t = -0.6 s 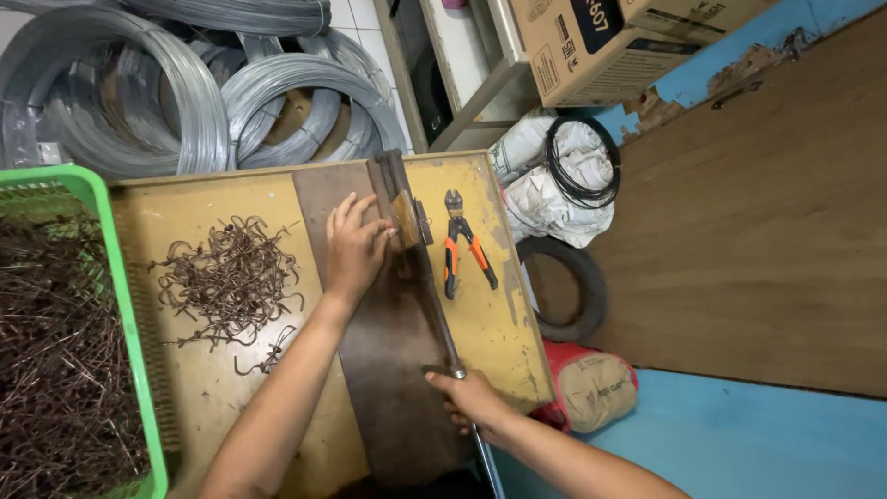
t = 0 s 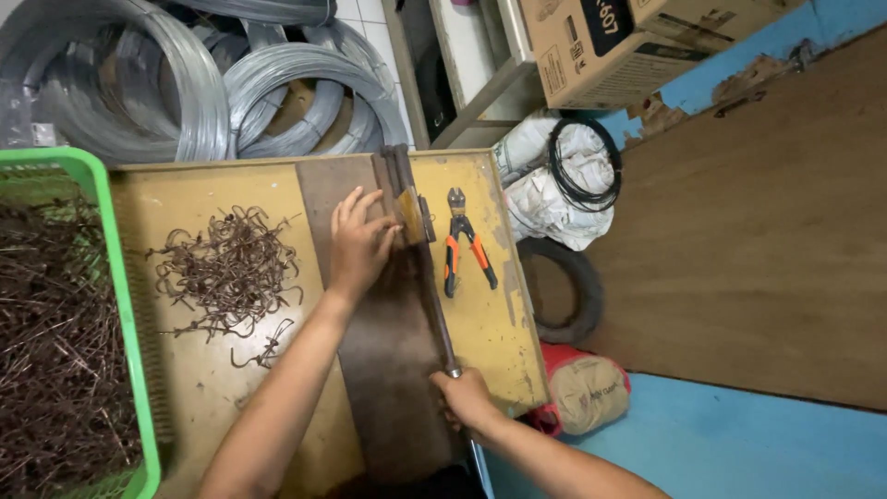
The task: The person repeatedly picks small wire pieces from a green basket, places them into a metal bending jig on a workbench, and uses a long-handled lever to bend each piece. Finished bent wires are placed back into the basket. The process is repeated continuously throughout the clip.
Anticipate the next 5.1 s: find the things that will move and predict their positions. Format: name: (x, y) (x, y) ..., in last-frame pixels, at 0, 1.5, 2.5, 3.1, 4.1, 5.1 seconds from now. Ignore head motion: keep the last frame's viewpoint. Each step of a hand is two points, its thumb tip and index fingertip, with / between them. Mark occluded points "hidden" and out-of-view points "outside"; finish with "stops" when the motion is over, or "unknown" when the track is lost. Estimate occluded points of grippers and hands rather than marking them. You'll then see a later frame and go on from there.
small copper-brown wire piece: (401, 229) (402, 226) (403, 235) (405, 250) (402, 263) (371, 315)
left hand: (397, 231)/(396, 225) (401, 228)/(398, 225) (399, 235)/(397, 232) (402, 247)/(400, 245) (397, 263)/(397, 261) (353, 324)/(356, 319)
right hand: (437, 377)/(442, 391) (431, 374)/(434, 377) (434, 326)/(448, 333) (439, 323)/(450, 328) (438, 320)/(448, 329) (405, 315)/(408, 297)

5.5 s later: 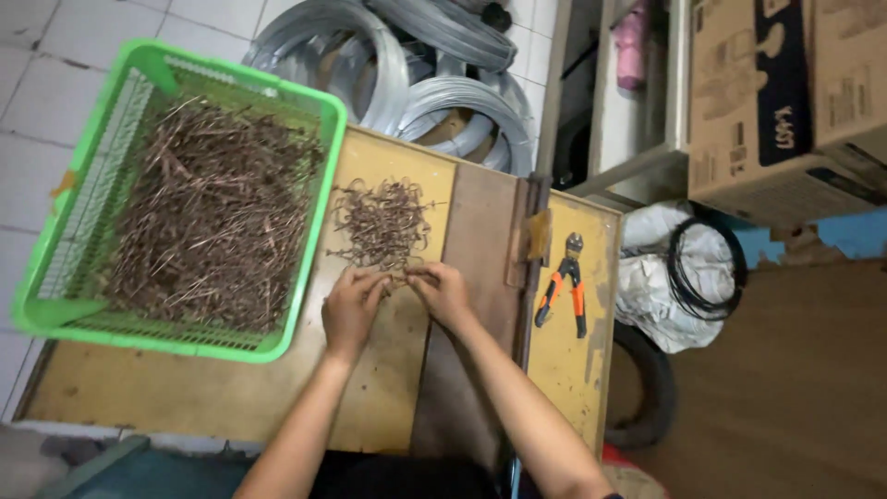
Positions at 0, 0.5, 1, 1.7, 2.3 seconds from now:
small copper-brown wire piece: (396, 274) (376, 275) hidden hidden hidden
small copper-brown wire piece: hidden hidden hidden (285, 244) (481, 259)
left hand: (387, 283)/(388, 279) (366, 276)/(365, 269) (284, 276)/(276, 261) (280, 265)/(278, 248) (464, 263)/(465, 256)
right hand: (407, 282)/(407, 273) (388, 285)/(386, 278) (294, 233)/(290, 226) (291, 229)/(291, 224) (502, 259)/(494, 254)

